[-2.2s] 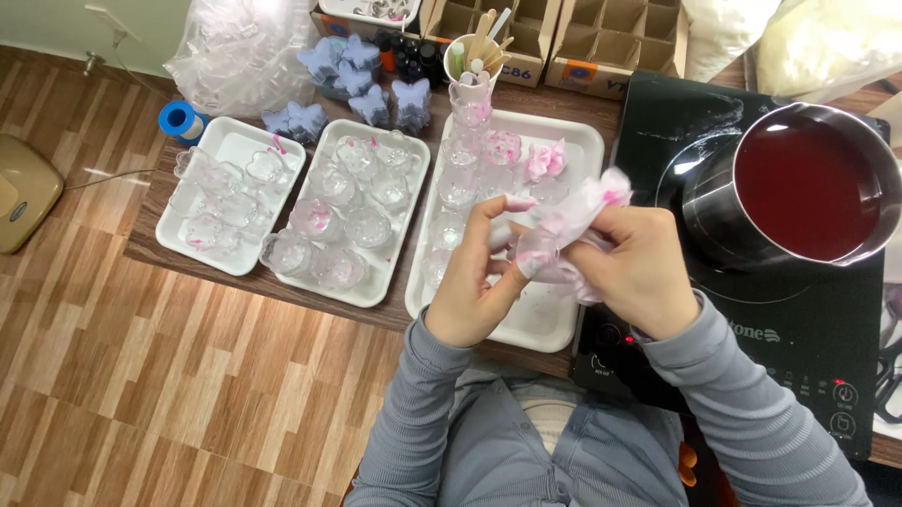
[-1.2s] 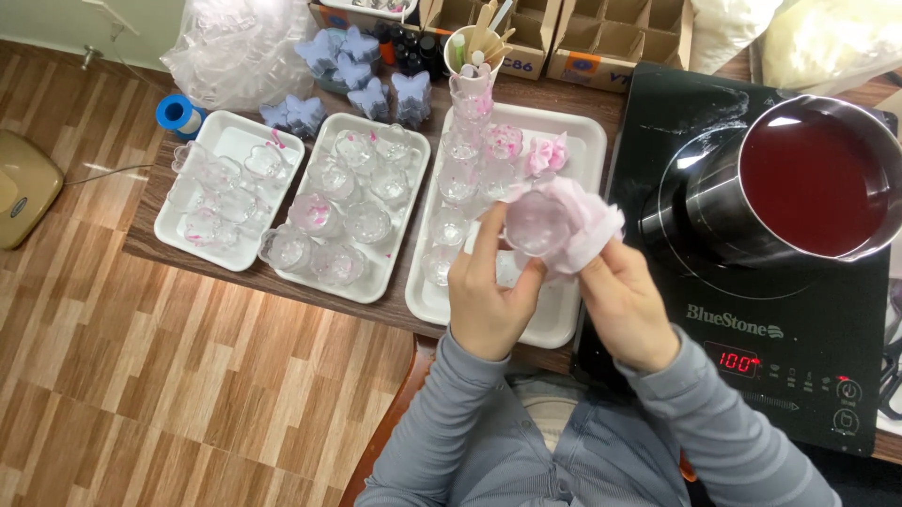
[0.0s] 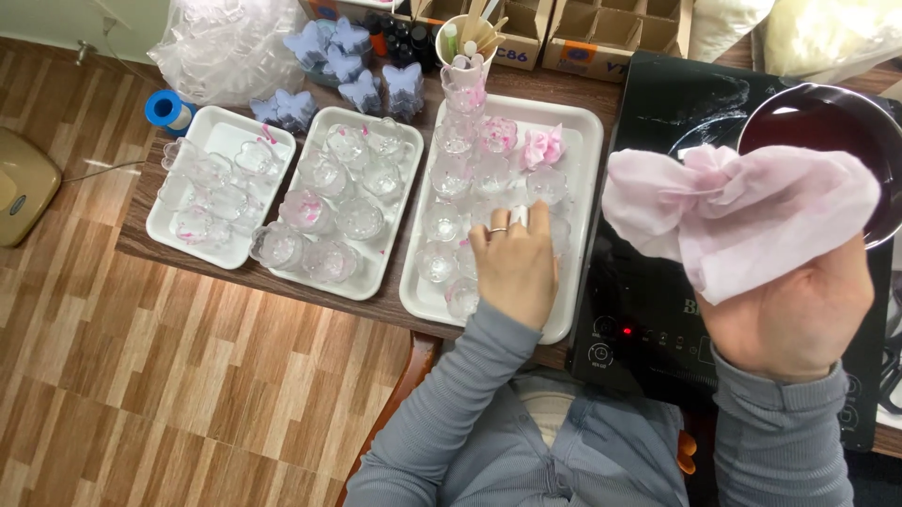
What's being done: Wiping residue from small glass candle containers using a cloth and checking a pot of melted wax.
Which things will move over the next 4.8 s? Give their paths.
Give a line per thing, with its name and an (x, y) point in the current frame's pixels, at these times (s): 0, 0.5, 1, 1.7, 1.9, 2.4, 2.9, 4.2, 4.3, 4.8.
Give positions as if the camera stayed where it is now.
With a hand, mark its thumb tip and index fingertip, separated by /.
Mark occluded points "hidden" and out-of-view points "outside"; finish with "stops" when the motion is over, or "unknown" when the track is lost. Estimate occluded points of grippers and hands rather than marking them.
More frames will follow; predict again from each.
pink-stained white cloth: (740, 211) (720, 219) (710, 221) (593, 252) (583, 247) (592, 239) (579, 245) (563, 237) (565, 242) (575, 233)
small clear glass candle cup: (486, 217) (486, 217) (497, 215) (526, 253) (536, 252) (546, 263) (535, 257) (528, 256) (525, 259) (537, 258)
left hand: (546, 251)/(538, 210) (545, 254)/(544, 209) (511, 241)/(477, 185) (544, 291)/(497, 197) (551, 295)/(525, 213) (565, 306)/(538, 224) (552, 296)/(518, 216) (538, 280)/(511, 224) (536, 277)/(502, 220) (544, 282)/(530, 227)
right hand: (838, 190)/(750, 194) (804, 204)/(727, 203) (791, 203)/(718, 206) (608, 257)/(575, 213) (565, 265)/(555, 207) (602, 240)/(575, 223) (572, 253)/(556, 216) (575, 253)/(550, 219) (576, 254)/(548, 220) (559, 256)/(558, 208)

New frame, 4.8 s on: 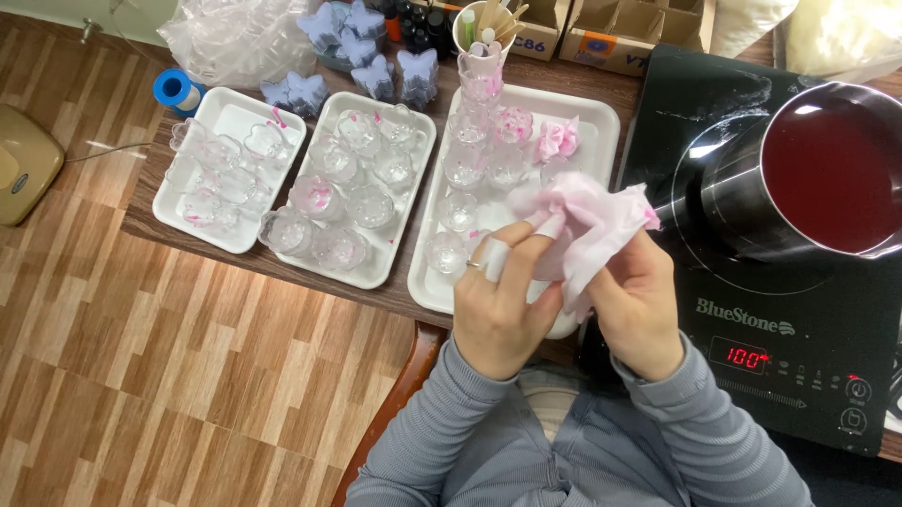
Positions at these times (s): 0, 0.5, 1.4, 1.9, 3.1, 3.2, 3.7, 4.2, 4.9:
pink-stained white cloth: (592, 228) (625, 237) (609, 239) (610, 236) (617, 235) (617, 242) (618, 249) (613, 250) (603, 231)
small clear glass candle cup: (552, 253) (559, 252) (554, 249) (565, 250) (548, 244) (548, 247) (557, 272) (549, 275) (557, 274)
left hand: (559, 278)/(548, 221) (570, 295)/(524, 227) (545, 248)/(553, 239) (561, 269)/(564, 226) (527, 275)/(521, 213) (542, 279)/(522, 216) (536, 296)/(535, 223) (539, 287)/(548, 235) (533, 266)/(530, 233)
right hand: (575, 251)/(575, 202) (628, 230)/(609, 202) (557, 266)/(589, 199) (621, 250)/(599, 202) (584, 283)/(600, 217) (584, 284)/(597, 217) (604, 262)/(606, 222) (595, 260)/(597, 225) (578, 250)/(573, 228)

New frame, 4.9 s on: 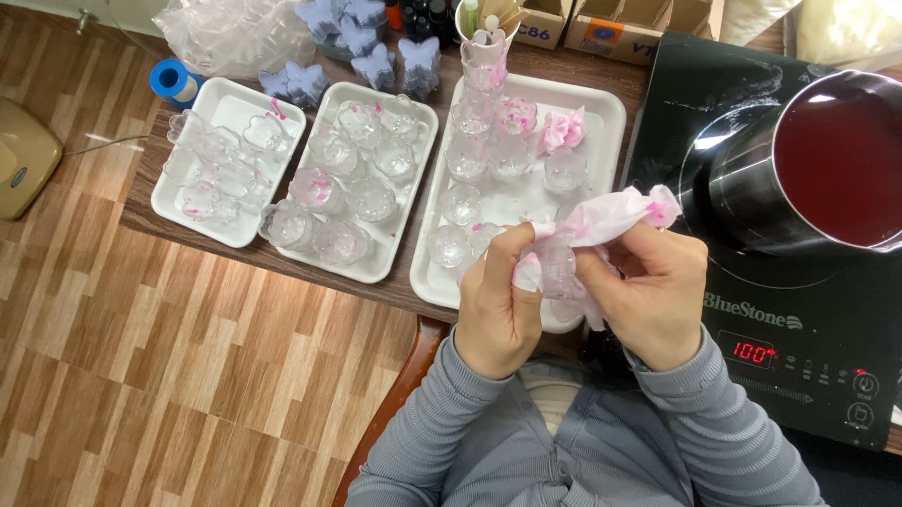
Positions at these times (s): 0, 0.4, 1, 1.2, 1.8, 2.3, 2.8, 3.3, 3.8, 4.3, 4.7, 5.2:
pink-stained white cloth: (606, 225) (618, 215) (621, 218) (610, 225) (628, 209) (619, 217) (625, 206) (624, 206) (618, 206) (620, 208) stops
small clear glass candle cup: (558, 270) (567, 270) (556, 256) (553, 260) (571, 268) (554, 251) (571, 266) (568, 264) (571, 266) (566, 257) stops
left hand: (533, 262)/(531, 228) (555, 274)/(542, 235) (523, 265)/(518, 227) (537, 278)/(528, 224) (568, 293)/(563, 231) (546, 286)/(532, 211) (566, 293)/(555, 232) (563, 292)/(550, 228) (559, 286)/(550, 236) (552, 293)/(545, 225) (555, 287)/(552, 230) (546, 285)/(541, 227)
right hand: (580, 245)/(575, 223) (595, 243)/(582, 219) (619, 239)/(598, 206) (594, 248)/(589, 209) (590, 250)/(591, 214) (605, 242)/(588, 202) (598, 239)/(590, 210) (598, 239)/(590, 211) (593, 239)/(586, 209) (594, 231)/(590, 204) (590, 244)/(587, 214) (592, 243)/(587, 210)

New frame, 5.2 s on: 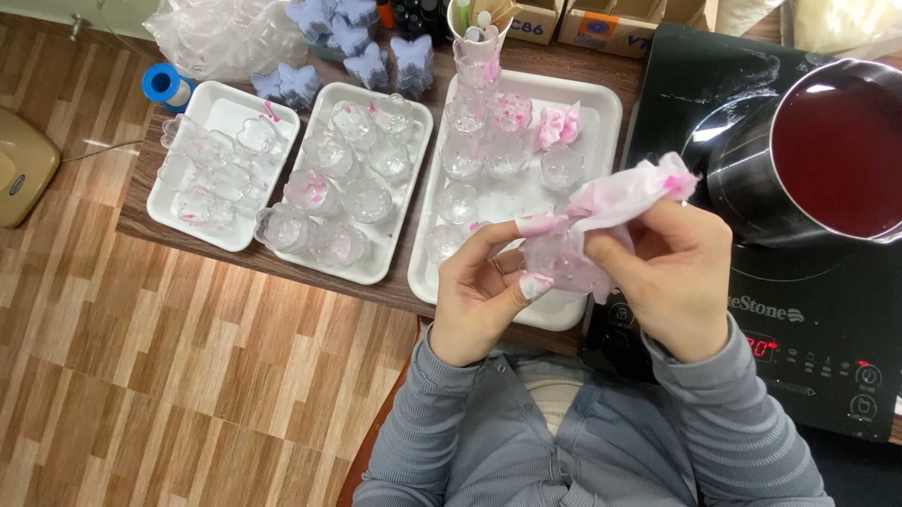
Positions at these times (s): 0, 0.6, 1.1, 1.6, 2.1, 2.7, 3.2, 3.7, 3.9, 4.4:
pink-stained white cloth: (623, 200) (659, 194) (596, 233) (600, 244) (652, 226) (690, 188) (599, 217) (598, 231) (597, 239) (561, 250)
small clear glass candle cup: (561, 259) (553, 244) (532, 243) (554, 252) (584, 255) (566, 244) hidden hidden hidden hidden
left hand: (544, 281)/(538, 223) (521, 270)/(510, 212) (519, 261)/(512, 209) (546, 272)/(539, 222) (578, 303)/(573, 220) (573, 285)/(550, 211) (571, 310)/(533, 215) (543, 290)/(505, 217) (547, 295)/(516, 226) (538, 309)/(503, 230)
right hand: (590, 239)/(584, 206) (656, 195)/(644, 170) (594, 269)/(587, 234) (555, 273)/(581, 226) (650, 219)/(641, 194) (722, 163)/(711, 138) (634, 215)/(600, 213) (796, 262)/(620, 229) (741, 276)/(626, 250) (601, 276)/(575, 203)

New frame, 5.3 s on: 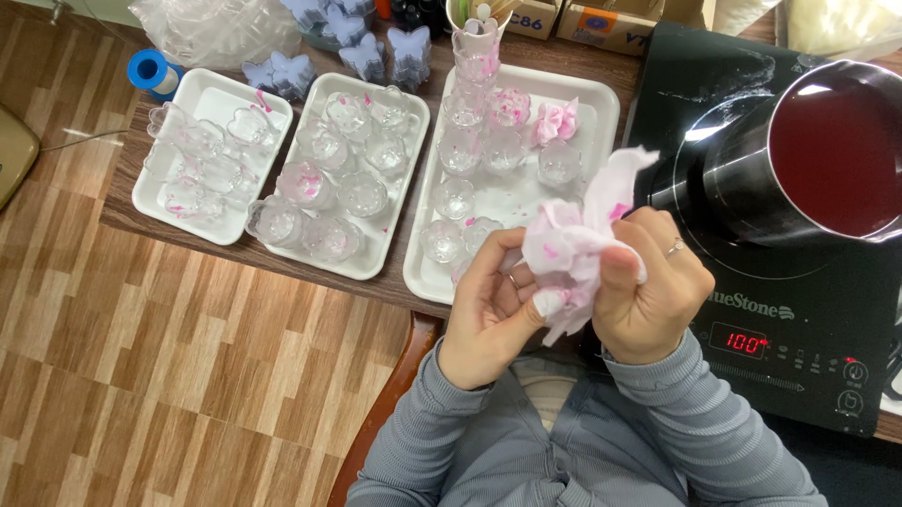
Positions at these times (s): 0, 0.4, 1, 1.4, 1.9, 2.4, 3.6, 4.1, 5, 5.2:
pink-stained white cloth: (581, 239) (573, 225) (587, 246) (629, 210) (635, 234) (652, 216) (609, 244) (611, 235) (713, 205) (699, 204)
small clear glass candle cup: (561, 282) (536, 251) (548, 250) (542, 245) (593, 275) (597, 273) (537, 228) (544, 226) (574, 266) (577, 262)
left hand: (554, 293)/(545, 234) (540, 276)/(523, 219) (543, 263)/(542, 214) (498, 235)/(535, 219) (556, 256)/(589, 259) (605, 317)/(585, 222) (549, 265)/(495, 197) (549, 258)/(514, 193) (558, 260)/(562, 254) (554, 267)/(568, 240)
right hand: (607, 242)/(607, 246) (549, 274)/(579, 249) (621, 237)/(607, 248) (690, 215)/(645, 176) (709, 226)/(625, 211) (685, 195)/(643, 215) (624, 238)/(600, 206) (629, 222)/(601, 192) (742, 194)/(718, 174) (727, 197)/(705, 174)

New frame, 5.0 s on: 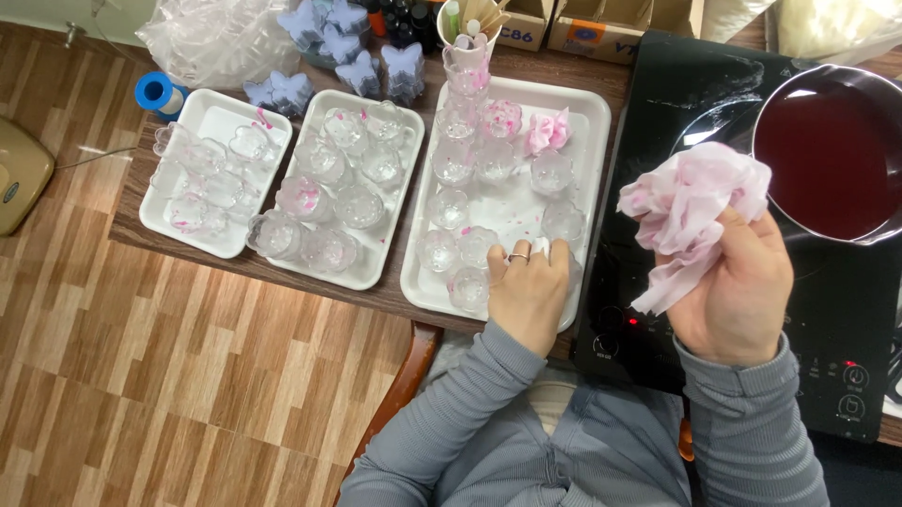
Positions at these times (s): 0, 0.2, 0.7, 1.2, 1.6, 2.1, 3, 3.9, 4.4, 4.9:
pink-stained white cloth: (691, 211) (678, 210) (672, 210) (665, 207) (658, 214) (643, 210) (595, 218) (610, 224) (637, 223) (598, 213)
small clear glass candle cup: (550, 172) (550, 172) (561, 168) (568, 170) (568, 170) (568, 170) hidden hidden hidden hidden
small clear glass candle cup: (454, 161) (454, 161) (454, 161) (454, 161) (456, 159) (493, 195) (535, 223) (537, 219) (538, 233) (536, 240)
left hand: (548, 267)/(552, 261) (544, 275)/(557, 247) (578, 208)/(544, 169) (482, 183)/(442, 129) (471, 183)/(438, 137) (495, 224)/(487, 145) (536, 250)/(535, 181) (550, 261)/(520, 180) (539, 266)/(524, 181) (533, 267)/(537, 197)
right hand: (718, 200)/(694, 181) (706, 203)/(682, 180) (697, 198)/(675, 162) (689, 200)/(663, 166) (677, 204)/(653, 178) (667, 202)/(644, 166) (558, 255)/(575, 198) (589, 242)/(591, 205) (653, 222)/(625, 189) (582, 258)/(591, 188)

